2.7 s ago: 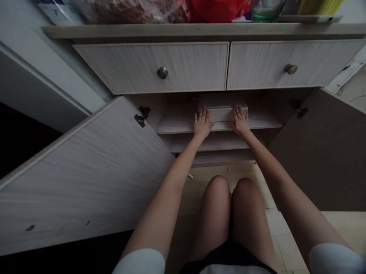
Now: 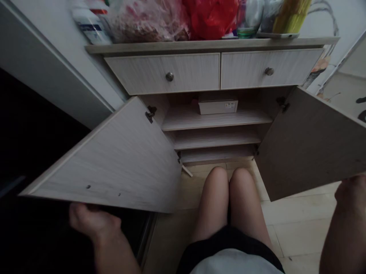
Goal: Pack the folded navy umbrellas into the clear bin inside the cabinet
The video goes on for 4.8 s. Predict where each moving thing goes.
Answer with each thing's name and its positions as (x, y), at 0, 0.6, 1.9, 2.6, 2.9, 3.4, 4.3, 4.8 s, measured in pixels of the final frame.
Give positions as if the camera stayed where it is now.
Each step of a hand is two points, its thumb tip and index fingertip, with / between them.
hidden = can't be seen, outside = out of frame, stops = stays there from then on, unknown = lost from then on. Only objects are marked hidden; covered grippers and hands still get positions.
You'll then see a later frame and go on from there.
left cabinet door: (117, 164) (171, 149) (184, 128) stops
right cabinet door: (303, 147) hidden (254, 125) stops
left hand: (88, 197)/(96, 190) (173, 167)/(171, 166) (216, 121)/(215, 121) (216, 116)/(215, 117) (216, 118)/(215, 116) (202, 122)/(203, 112) (211, 120)/(212, 117) (215, 118)/(216, 118)

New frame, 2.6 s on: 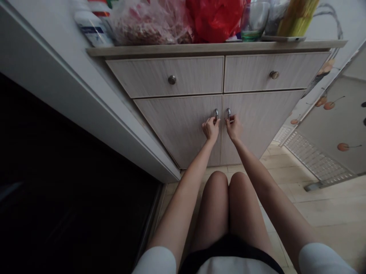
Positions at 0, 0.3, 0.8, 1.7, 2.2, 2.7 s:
left cabinet door: (185, 129) (186, 130) (185, 132) (185, 132) (185, 131) (184, 144)
right cabinet door: (257, 126) (258, 127) (258, 129) (258, 129) (257, 129) (266, 139)
left hand: (218, 120)/(218, 120) (219, 121)/(218, 119) (205, 126)/(206, 116) (214, 123)/(215, 120) (218, 122)/(218, 122) (207, 148)/(207, 148)
right hand: (226, 118)/(228, 120) (225, 118)/(229, 117) (242, 130)/(245, 107) (232, 120)/(231, 116) (228, 118)/(227, 117) (245, 137)/(245, 135)

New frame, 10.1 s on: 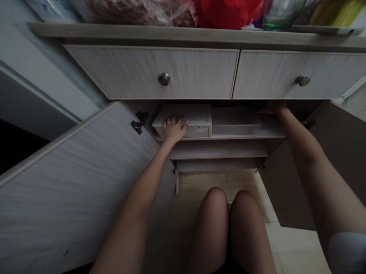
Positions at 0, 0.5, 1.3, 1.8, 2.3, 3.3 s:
left cabinet door: (89, 190) (89, 190) (89, 190) (89, 190) (107, 187) (184, 144)
right cabinet door: (320, 169) (320, 169) (320, 169) (320, 169) (309, 165) (273, 153)
folded navy umbrella: (262, 107) (270, 125) (272, 123) (271, 124) (271, 124) hidden
right hand: (256, 112)/(262, 97) (261, 121)/(280, 116) (271, 118)/(277, 116) unknown

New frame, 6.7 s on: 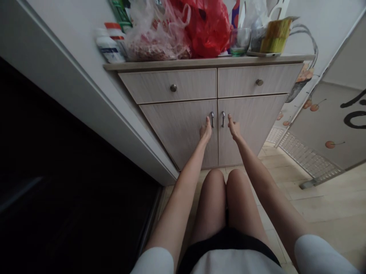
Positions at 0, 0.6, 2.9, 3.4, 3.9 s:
left cabinet door: (185, 134) (184, 135) (124, 165) stops
right cabinet door: (248, 130) (248, 132) (308, 149) stops
left hand: (208, 117)/(213, 128) (213, 127)/(214, 128) (164, 174)/(162, 166) (209, 131)/(211, 130) (211, 123)/(213, 122)

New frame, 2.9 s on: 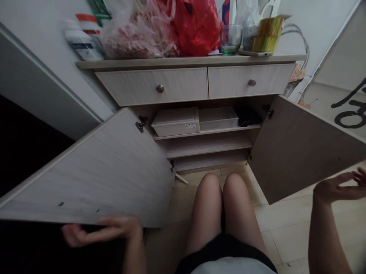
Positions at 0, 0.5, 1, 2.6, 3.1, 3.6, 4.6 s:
folded navy umbrella: (244, 116) (244, 116) (243, 114) (216, 114) stops
left hand: (150, 185)/(148, 176) (202, 134)/(203, 132) (204, 125)/(206, 123) (205, 125)/(209, 123) (208, 125)/(209, 125) (208, 127)/(209, 126) (200, 124)/(201, 128)
right hand: (352, 174)/(357, 168) (248, 122)/(247, 118) (241, 122)/(243, 118) (227, 115)/(222, 112) unknown

